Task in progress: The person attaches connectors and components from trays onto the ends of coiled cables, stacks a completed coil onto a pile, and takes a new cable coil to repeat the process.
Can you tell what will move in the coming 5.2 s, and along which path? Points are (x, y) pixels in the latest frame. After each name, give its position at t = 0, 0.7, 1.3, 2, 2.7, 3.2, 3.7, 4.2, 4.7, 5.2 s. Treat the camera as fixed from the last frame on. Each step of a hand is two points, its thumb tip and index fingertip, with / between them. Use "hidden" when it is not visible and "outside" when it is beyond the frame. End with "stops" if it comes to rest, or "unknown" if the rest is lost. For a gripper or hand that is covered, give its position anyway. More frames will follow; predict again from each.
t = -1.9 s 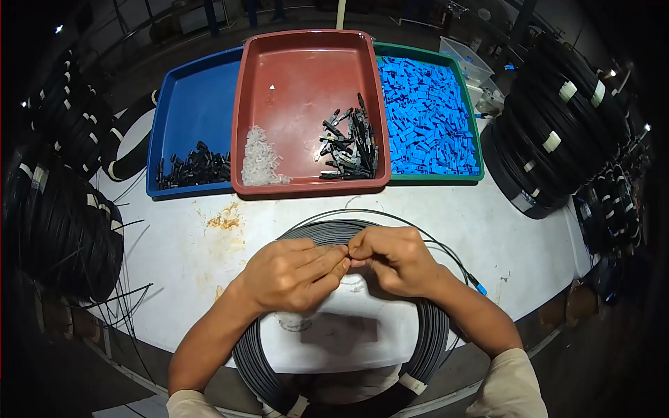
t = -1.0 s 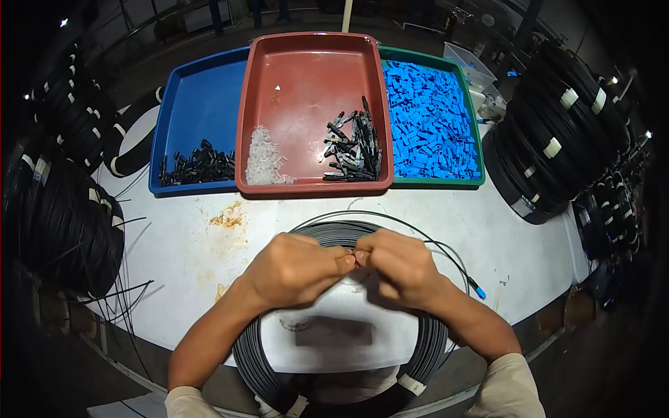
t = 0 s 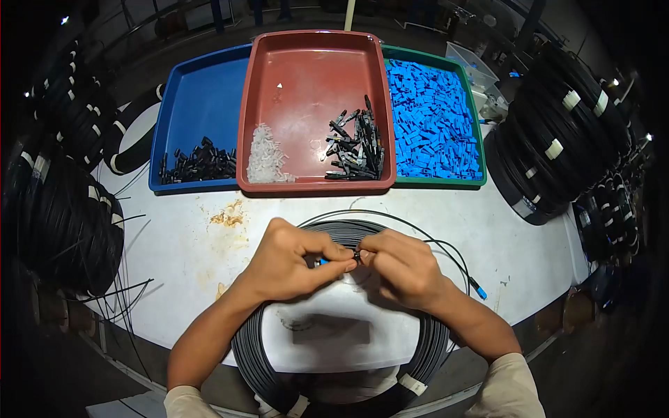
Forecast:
right hand: (372, 259)/(375, 257) (375, 263)/(372, 257) (369, 259)/(368, 255) (377, 257)/(371, 252) (376, 256)/(369, 251) (377, 264)/(371, 255) (373, 254)/(376, 251) (381, 254)/(370, 254) (369, 263)/(369, 255) (374, 248)/(366, 245)

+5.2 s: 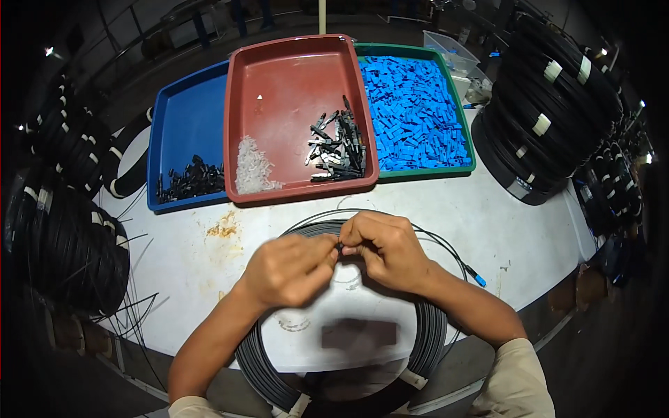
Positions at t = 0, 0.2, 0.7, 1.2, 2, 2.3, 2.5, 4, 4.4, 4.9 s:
black cable coil with blue connectors: (341, 319) (341, 323) (338, 322) (334, 323) (348, 290) (315, 332) (311, 337) (319, 328) (310, 333) (313, 331)
left hand: (329, 257)/(325, 255) (333, 256)/(332, 217) (220, 313)/(206, 261) (345, 407)/(373, 403) outside/(223, 345) (254, 394)/(237, 350) (243, 381)/(242, 374) (235, 367)/(218, 343) (242, 359)/(214, 335) (238, 359)/(213, 334)
right hand: (362, 245)/(352, 243) (356, 244)/(355, 238) (376, 211)/(379, 203) (448, 160)/(450, 152) (544, 128)/(537, 121) (488, 167)/(486, 170) (435, 242)/(431, 219) (490, 215)/(505, 197) (435, 189)/(434, 182) (337, 212)/(336, 204)

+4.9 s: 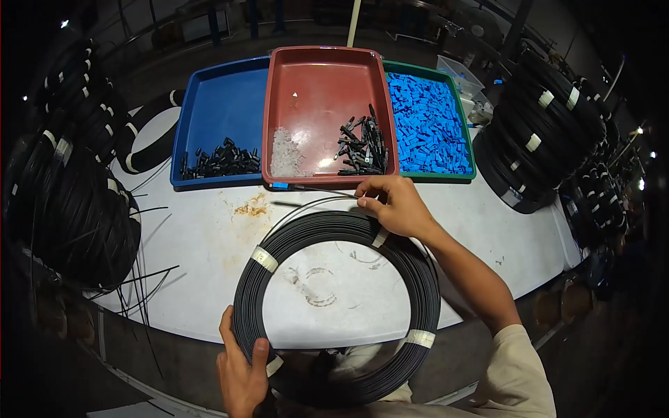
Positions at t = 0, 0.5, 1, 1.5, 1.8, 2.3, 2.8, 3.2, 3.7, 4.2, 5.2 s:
black cable coil with blue connectors: (337, 307) (337, 306) (341, 305) (342, 304) (342, 303) (348, 301) (349, 293) (363, 309) hidden (584, 76) (579, 78)
left hand: (263, 334)/(228, 314) (305, 261)/(280, 201) (309, 240)/(318, 207) (292, 251)/(295, 217) (270, 269)/(267, 227) (268, 288)/(263, 233) (271, 294)/(262, 237) (273, 306)/(264, 252) (518, 39)/(499, 10) (520, 52)/(511, 39) (518, 55)/(509, 43)
right hand: (361, 201)/(360, 195) (352, 208)/(351, 208) (394, 207)/(394, 199) (431, 263)/(430, 255) (434, 316)/(434, 292) (379, 351)/(438, 311) (392, 350)/(436, 311) (429, 353)/(464, 306) (627, 158)/(627, 136) (591, 120)/(592, 113) (587, 122)/(587, 116)

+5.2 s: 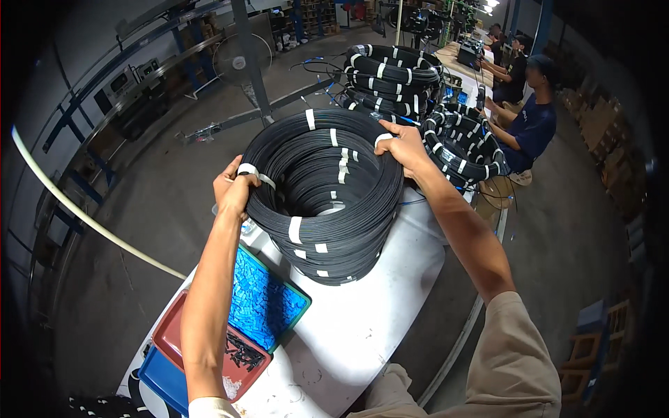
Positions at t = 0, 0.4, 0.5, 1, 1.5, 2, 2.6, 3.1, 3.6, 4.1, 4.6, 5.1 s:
black cable coil with bare ends: (152, 397) (152, 397) (152, 397) (152, 397) (152, 397) (152, 397) (152, 397) (160, 400) (154, 394) (150, 407) outside outside
left hand: (255, 184)/(242, 155) (256, 185)/(243, 156) (256, 183)/(243, 155) (249, 173)/(242, 160) (260, 170)/(248, 157) (242, 211)/(238, 191) outside (180, 413)/outside (174, 415)/outside (179, 416)/(180, 416) outside outside
right hand: (377, 150)/(377, 122) (379, 152)/(380, 125) (379, 151)/(380, 125) (375, 148)/(392, 123) (380, 146)/(386, 128) (447, 131)/(442, 127) (199, 401)/(193, 394) (146, 372)/(136, 358) (143, 366)/(135, 354) (125, 391)/(114, 376) outside/(164, 395) (351, 407)/(350, 402)

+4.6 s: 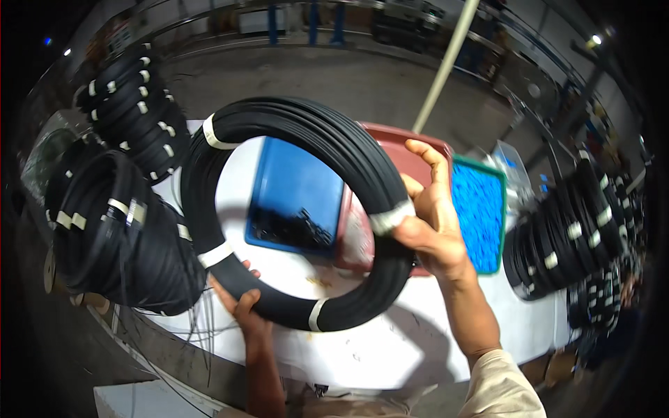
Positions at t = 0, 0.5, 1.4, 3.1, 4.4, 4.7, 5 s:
black cable coil with bare ends: (298, 213) (383, 372) (360, 366) (368, 374) (368, 369) (364, 365) (363, 360)
left hand: (256, 295)/(218, 263) (314, 379)/(309, 332) (321, 327)/(330, 301) (230, 364)/(224, 360) (318, 343)/(313, 309) (314, 340)/(317, 304) (323, 326)/(338, 292)
right hand: (379, 234)/(403, 152) (427, 388)/(421, 383) outside/(385, 415) (452, 276)/(450, 273) (447, 275)/(444, 272) (439, 266)/(440, 261) (411, 235)/(411, 226)

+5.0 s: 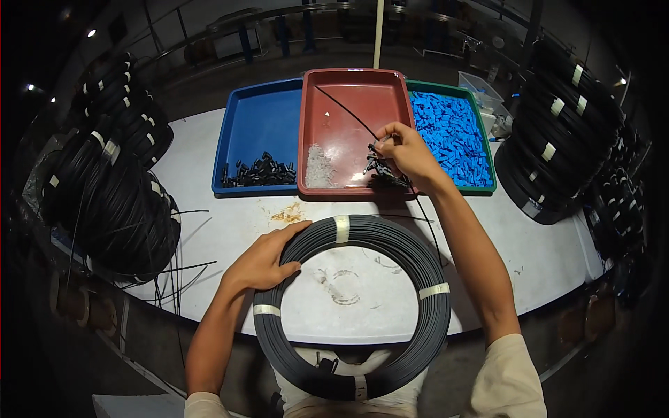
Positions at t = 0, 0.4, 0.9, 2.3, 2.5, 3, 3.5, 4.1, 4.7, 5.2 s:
black cable coil with bare ends: (351, 307) (357, 306) (361, 305) (353, 293) stops
left hand: (297, 267)/(308, 222) (332, 251)/(357, 213) (345, 246)/(370, 211) (243, 165)/(243, 161) (240, 171)/(243, 165) (240, 169)/(243, 163) (256, 172)/(270, 163) (244, 172)/(250, 164) (263, 173)/(266, 166) (265, 171)/(277, 163)
right hand: (376, 145)/(376, 139) (337, 132)/(340, 131) (372, 185)/(373, 182) (371, 219)/(369, 215) stops

